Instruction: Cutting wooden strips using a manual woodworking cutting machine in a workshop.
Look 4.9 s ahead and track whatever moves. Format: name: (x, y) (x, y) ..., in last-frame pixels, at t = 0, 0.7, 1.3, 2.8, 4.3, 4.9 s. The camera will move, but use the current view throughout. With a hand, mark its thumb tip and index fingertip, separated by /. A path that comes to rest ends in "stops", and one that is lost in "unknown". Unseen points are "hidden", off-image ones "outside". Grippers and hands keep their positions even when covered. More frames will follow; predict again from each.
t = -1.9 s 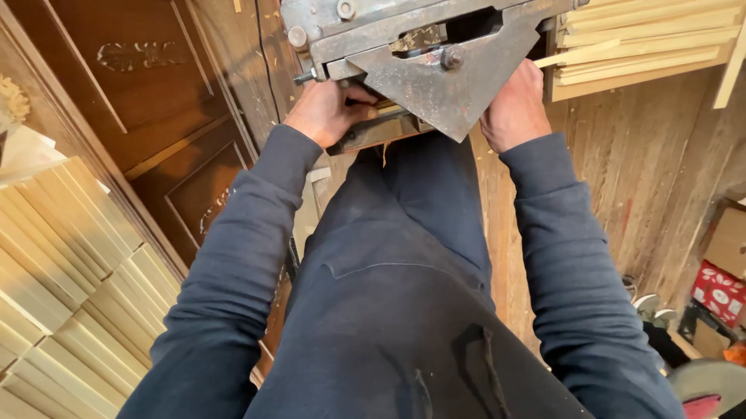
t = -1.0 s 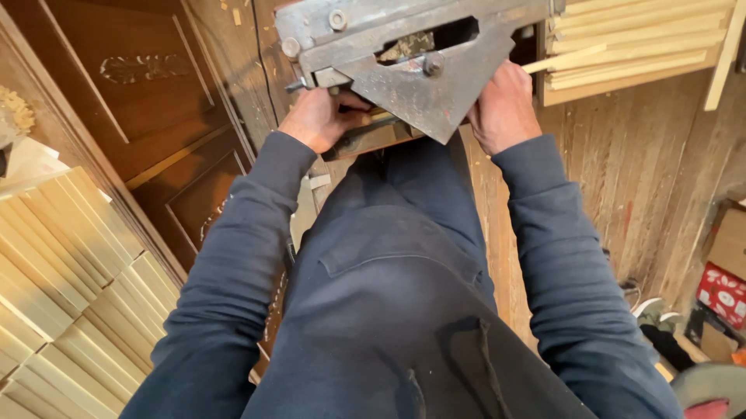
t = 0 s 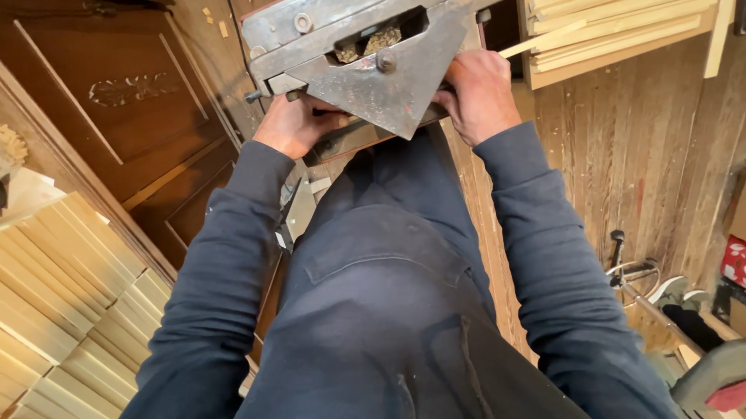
short pale wooden strip: (357, 117) (356, 117) hidden (365, 116) (369, 106) (366, 108)
thin wooden stick: (535, 42) (531, 40) (532, 39) (525, 48) (565, 34) (583, 26)
right hand: (433, 96)/(435, 72) (436, 94)/(436, 71) (442, 94)/(437, 65) (438, 99)/(431, 80) (452, 70)/(453, 52) (469, 73)/(472, 52)

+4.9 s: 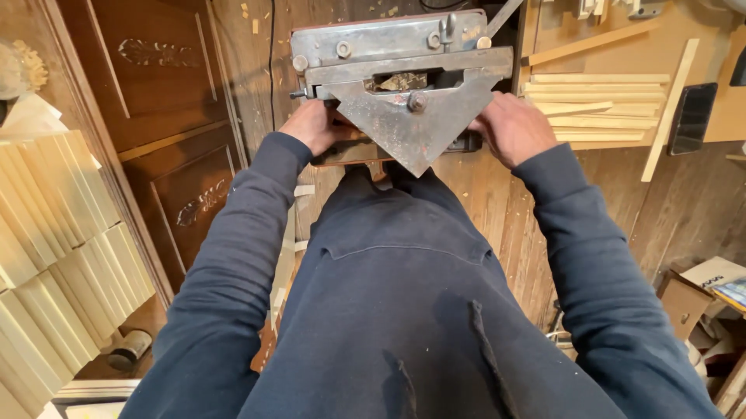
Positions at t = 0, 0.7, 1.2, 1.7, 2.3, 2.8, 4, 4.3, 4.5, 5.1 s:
short pale wooden strip: (373, 132) (369, 133) (374, 130) (375, 129) (371, 132) hidden (329, 116) (331, 121) (327, 120) (324, 108)
thin wooden stick: (568, 111) hidden hidden hidden (450, 200) hidden (377, 127) (376, 130) (370, 131) (365, 126)
left hand: (354, 135)/(351, 119) (354, 134)/(356, 123) (358, 134)/(357, 123) (360, 133)/(359, 122) (359, 134)/(360, 121) (358, 130)/(364, 123) (279, 137)/(266, 120) (278, 135)/(273, 130) (281, 133)/(276, 126) (291, 117)/(278, 110)
right hand: (470, 125)/(476, 108) (411, 159)/(400, 149) (416, 155)/(410, 153) (421, 158)/(417, 159) (414, 196)/(392, 164) (372, 167)/(386, 126) (379, 142)/(383, 99) (380, 145)/(382, 102) (375, 147)/(378, 105) (368, 143)/(370, 96)

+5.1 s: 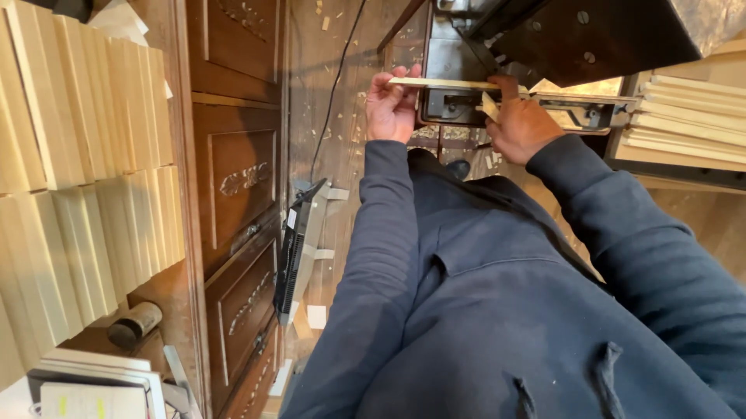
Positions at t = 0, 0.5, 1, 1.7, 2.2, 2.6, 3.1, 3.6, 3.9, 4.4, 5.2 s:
short pale wooden strip: (445, 84) (442, 86) (442, 85) (454, 87) (484, 92) (480, 92) (474, 91) (467, 94) stops
thin wooden stick: (490, 107) (483, 108) (482, 108) (476, 114) (472, 118) (466, 117) (474, 117) (482, 113) (487, 109) (474, 117) (481, 113)
left hand: (400, 89)/(389, 79) (393, 90)/(386, 83) (392, 89)/(385, 81) (428, 52)/(434, 47) (475, 88)/(476, 80) (475, 87)/(480, 83) (458, 77)/(437, 73) (449, 90)/(428, 88) (449, 91)/(428, 88) (453, 83)/(429, 82) (413, 88)/(412, 98)
right hand: (490, 125)/(502, 78) (481, 124)/(491, 80) (482, 124)/(493, 80) (482, 129)/(497, 81) (476, 136)/(501, 90) (465, 135)/(495, 100) (471, 134)/(496, 108) (484, 124)/(497, 103) (490, 121)/(497, 92) (473, 132)/(491, 118) (485, 129)/(504, 84)

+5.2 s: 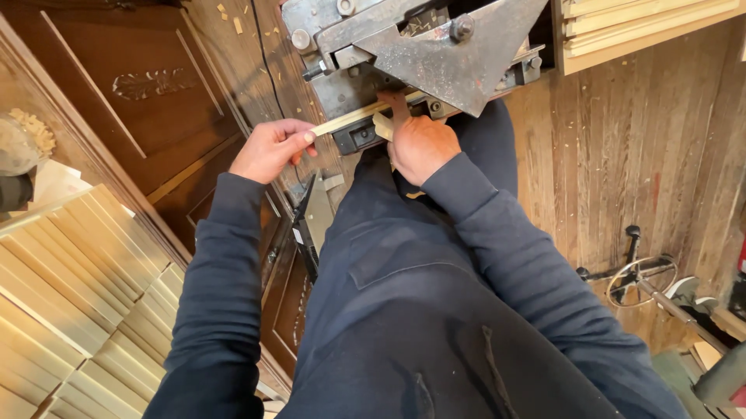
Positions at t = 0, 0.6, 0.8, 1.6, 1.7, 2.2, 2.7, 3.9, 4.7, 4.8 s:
short pale wooden strip: (361, 115) (361, 117) (361, 116) (361, 113) (362, 114) (358, 115) (351, 112) (267, 140) (539, 76) (568, 71)
short pale wooden strip: hidden hidden hidden hidden hidden hidden hidden hidden (525, 64) (555, 60)
thin wooden stick: (384, 128) (383, 130) (385, 130) (385, 127) (385, 128) (381, 128) hidden (357, 147) (574, 107) (586, 95)
left hand: (310, 135)/(318, 135) (309, 137)/(316, 138) (310, 136)/(316, 139) (311, 132)/(317, 137) (311, 132)/(317, 137) (309, 132)/(313, 140) (318, 132)/(309, 141) (269, 177)/(312, 172) (481, 101)/(515, 133) (510, 94)/(541, 127)
right hand: (394, 142)/(394, 91) (392, 140)/(392, 94) (392, 143)/(391, 96) (391, 142)/(394, 94) (395, 141)/(398, 91) (390, 142)/(398, 94) (386, 141)/(401, 134) (359, 151)/(345, 140) (572, 63)/(554, 54) (588, 37)/(554, 45)

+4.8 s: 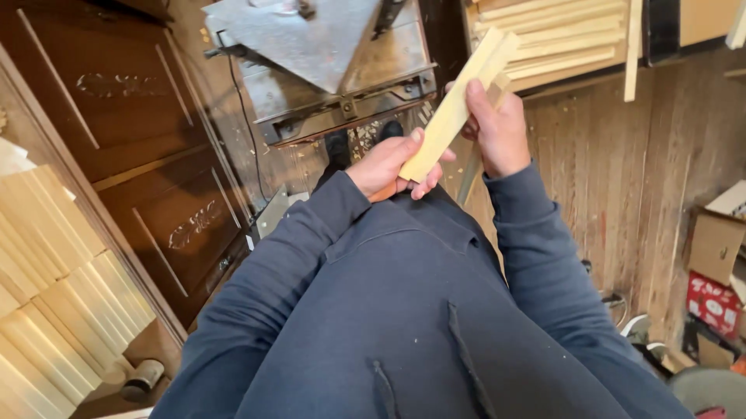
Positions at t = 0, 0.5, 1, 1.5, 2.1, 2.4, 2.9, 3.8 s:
short pale wooden strip: (464, 109) (469, 103) (471, 95) (468, 100) (496, 98) (497, 113) (499, 129) (437, 105)
short pale wooden strip: (452, 100) (466, 98) (469, 91) (466, 96) (499, 95) (496, 107) (497, 119) outside
thin wooden stick: (483, 130) (494, 132) (497, 129) (500, 126) (506, 160) (505, 157) (549, 136) (637, 9)
left hand: (416, 128)/(450, 158) (440, 138)/(450, 134) (444, 140)/(453, 130) (443, 143)/(453, 132) (435, 134)/(437, 123) (462, 159)/(458, 125) (464, 164)/(465, 164) (403, 118)/(396, 114)
right hand: (475, 82)/(453, 89) (479, 77)/(456, 89) (482, 72)/(456, 82) (477, 80)/(453, 88) (500, 107)/(495, 97) (498, 115)/(489, 94) (565, 84)/(535, 68) (607, 14)/(612, 18)

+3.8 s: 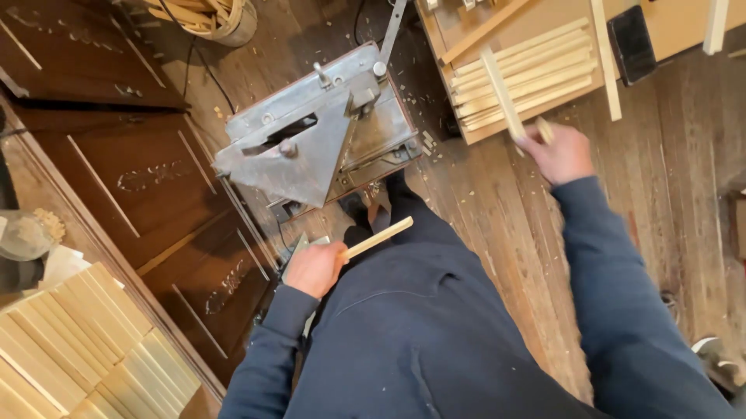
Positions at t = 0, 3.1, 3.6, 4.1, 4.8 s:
short pale wooden strip: (377, 239) (390, 193) (392, 192) (385, 211) (327, 230)
short pale wooden strip: (504, 98) outside outside outside hidden
thin wooden stick: (544, 132) outside outside outside (393, 208)
pale wooden strip with mitred end: (521, 47) (521, 47) (521, 47) (521, 47) (462, 201)
left hand: (345, 259)/(340, 254) (371, 222)/(366, 219) (371, 220)/(367, 216) (364, 229)/(361, 223) (377, 256)/(369, 240)
right hand: (517, 139)/(526, 138) outside outside outside (410, 221)/(402, 204)

